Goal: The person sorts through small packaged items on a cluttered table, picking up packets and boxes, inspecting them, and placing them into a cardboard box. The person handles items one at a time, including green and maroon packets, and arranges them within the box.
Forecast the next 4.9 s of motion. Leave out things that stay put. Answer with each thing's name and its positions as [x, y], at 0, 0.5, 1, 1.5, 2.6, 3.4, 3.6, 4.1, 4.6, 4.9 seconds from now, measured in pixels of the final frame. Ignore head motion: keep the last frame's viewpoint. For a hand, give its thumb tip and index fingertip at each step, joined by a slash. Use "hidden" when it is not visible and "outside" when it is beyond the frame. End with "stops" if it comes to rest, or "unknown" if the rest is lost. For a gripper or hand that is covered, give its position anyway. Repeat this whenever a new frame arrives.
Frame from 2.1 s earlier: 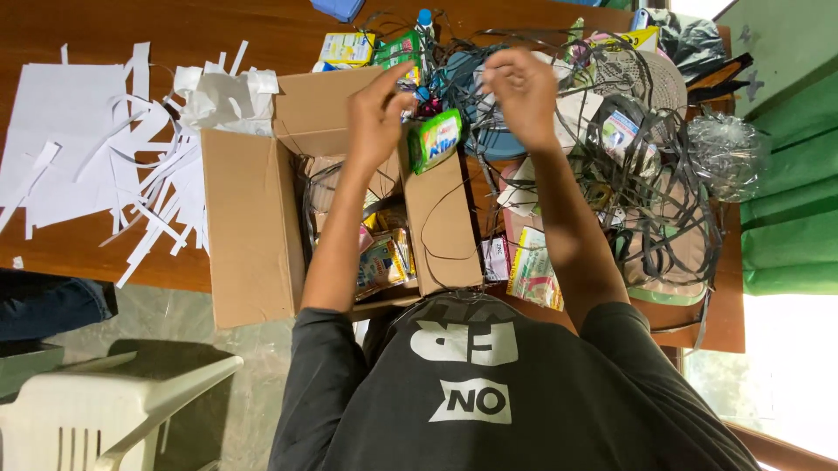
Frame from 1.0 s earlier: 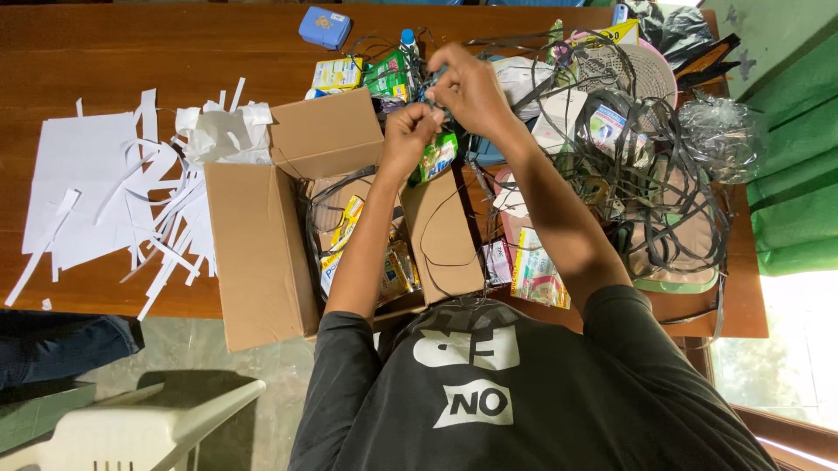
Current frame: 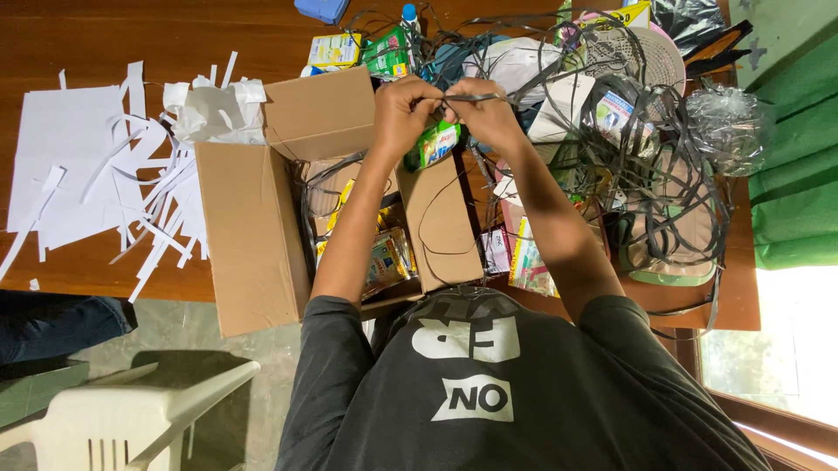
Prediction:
thin black tying string: [452, 98] [457, 104] [454, 123] [452, 114] [444, 110] [437, 115] [445, 114] [443, 111] [446, 115] [448, 119]
left hand: [432, 99]/[438, 93] [434, 99]/[440, 90] [409, 112]/[418, 107] [423, 93]/[429, 94] [445, 100]/[448, 101] [436, 116]/[437, 112] [441, 118]/[439, 116] [441, 116]/[444, 114] [437, 117]/[437, 111] [445, 126]/[436, 122]
right hand: [447, 98]/[448, 105] [445, 87]/[440, 107] [462, 108]/[461, 111] [456, 115]/[459, 113] [442, 120]/[441, 115] [442, 115]/[444, 110] [448, 108]/[450, 107] stops

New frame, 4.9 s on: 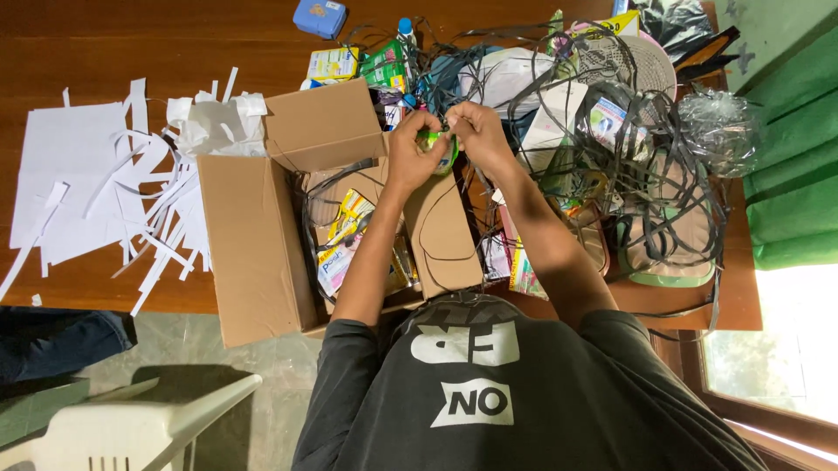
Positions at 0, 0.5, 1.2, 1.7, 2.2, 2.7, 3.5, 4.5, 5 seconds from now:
green Klin detergent packet: [440, 150] [445, 148] [447, 148] [455, 152] [451, 139] [448, 137] [449, 143] [446, 138] [558, 120]
thin black tying string: [445, 127] [449, 124] [452, 117] [448, 110] [450, 102] [445, 102] [443, 106] [446, 100] [507, 66]
left hand: [443, 134]/[434, 130] [433, 128]/[431, 132] [428, 135]/[427, 138] [445, 122]/[447, 109] [447, 115]/[456, 108] [447, 114]/[451, 104] [445, 120]/[451, 110] [387, 97]/[392, 95] [332, 84]/[335, 78]
right hand: [450, 117]/[446, 123] [462, 113]/[462, 113] [470, 96]/[476, 95] [439, 88]/[443, 85] [446, 82]/[451, 79] [439, 86]/[442, 83] [437, 89]/[441, 86] [491, 68]/[496, 66] [574, 36]/[578, 32]

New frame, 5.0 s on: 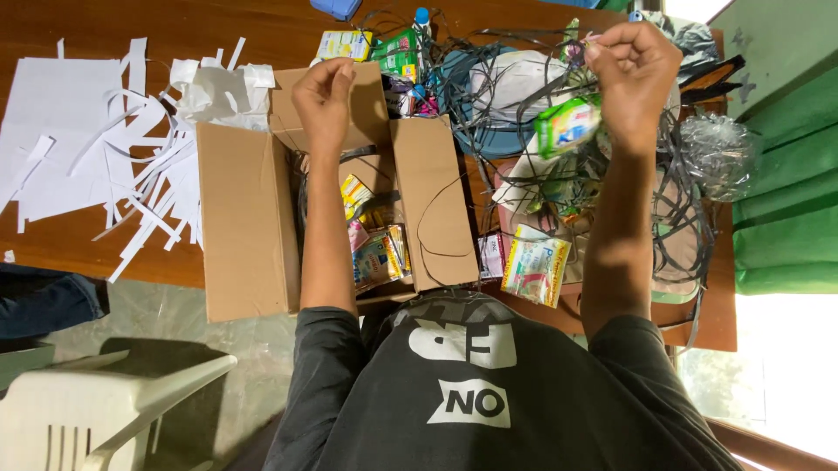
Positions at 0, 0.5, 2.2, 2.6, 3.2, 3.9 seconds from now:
green Klin detergent packet: [567, 127] [477, 131] [464, 165] [457, 164] [447, 157] [449, 152]
thin black tying string: [524, 68] [483, 76] [470, 130] [465, 126] [454, 117] [447, 128]
left hand: [347, 67]/[351, 61] [455, 84]/[455, 76] [467, 139]/[464, 140] [458, 136]/[460, 131] [449, 127]/[448, 128] [445, 132]/[444, 130]
right hand: [591, 46]/[596, 43] [510, 53]/[515, 51] [476, 113]/[479, 105] [462, 111]/[465, 107] [454, 102]/[458, 100] [450, 117]/[451, 116]

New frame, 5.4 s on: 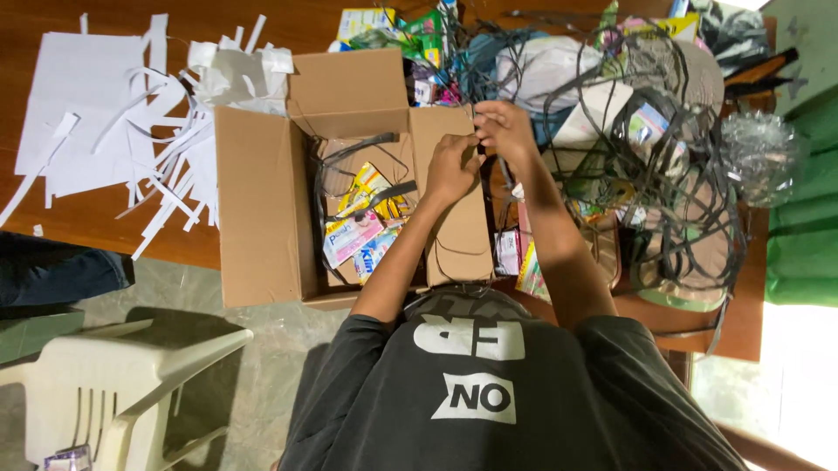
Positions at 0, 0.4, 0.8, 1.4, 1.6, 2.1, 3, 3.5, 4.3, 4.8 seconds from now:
maroon Zinc sachet strip: [507, 251] [507, 251] [507, 251] [507, 251] [507, 251] [509, 230] [514, 208] [508, 210] [576, 204] [556, 193]
yellow and white Posh sachet pack: [532, 271] [532, 271] [532, 271] [532, 271] [532, 271] [550, 238] [590, 206] [592, 222] [639, 247] [639, 247]
left hand: [480, 159]/[475, 142] [488, 179]/[487, 164] [500, 195]/[462, 143] [475, 197]/[446, 149] [479, 201]/[449, 157] [503, 246]/[501, 203] [496, 200]/[492, 170] [478, 196]/[491, 193] [523, 202]/[521, 181] [550, 199]/[548, 178]
right hand: [481, 118]/[477, 112] [519, 167]/[517, 157] [519, 200]/[520, 181] [559, 190]/[563, 176] [582, 186]/[585, 170] [550, 246]/[564, 227] [589, 235]/[595, 212] [544, 250]/[569, 217] [588, 209]/[583, 192] [558, 222]/[562, 199]

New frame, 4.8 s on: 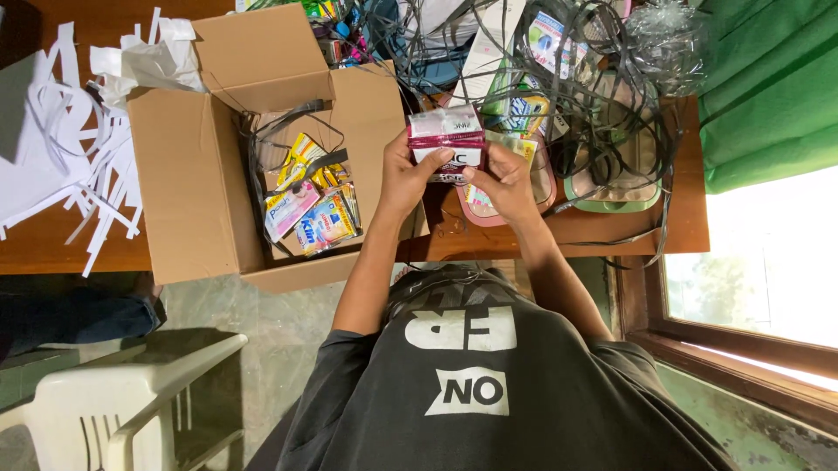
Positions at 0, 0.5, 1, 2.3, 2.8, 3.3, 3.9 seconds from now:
maroon Zinc sachet strip: [446, 143] [448, 148] [437, 150] [393, 118] [431, 154] [445, 124] [424, 138]
left hand: [449, 150]/[444, 127] [454, 155]/[449, 133] [446, 147]/[433, 138] [374, 104]/[401, 95] [431, 125]/[454, 135] [433, 147]/[424, 115] [420, 129]/[421, 113]
right hand: [463, 171]/[462, 146] [492, 145]/[490, 113] [459, 167]/[464, 130] [458, 168]/[453, 155] [455, 147]/[440, 113] [473, 127]/[488, 115] [438, 151]/[461, 113]

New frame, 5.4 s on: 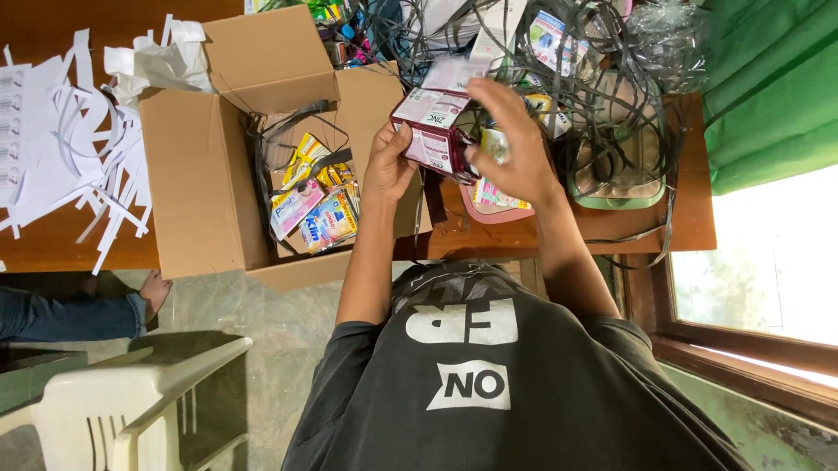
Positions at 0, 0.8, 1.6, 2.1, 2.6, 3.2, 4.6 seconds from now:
maroon Zinc sachet strip: [436, 127] [378, 107] [345, 113] [407, 134] [444, 145] [414, 111] [463, 132]
black plastic raffia strand: hidden hidden hidden hidden outside [482, 63] [461, 102]
left hand: [406, 126]/[418, 119] [352, 95]/[357, 81] [315, 110]/[320, 97] [397, 115]/[403, 113] [437, 131]/[444, 128] [377, 102]/[390, 93] [431, 134]/[433, 123]
right hand: [476, 148]/[471, 94] [459, 134]/[468, 110] unknown

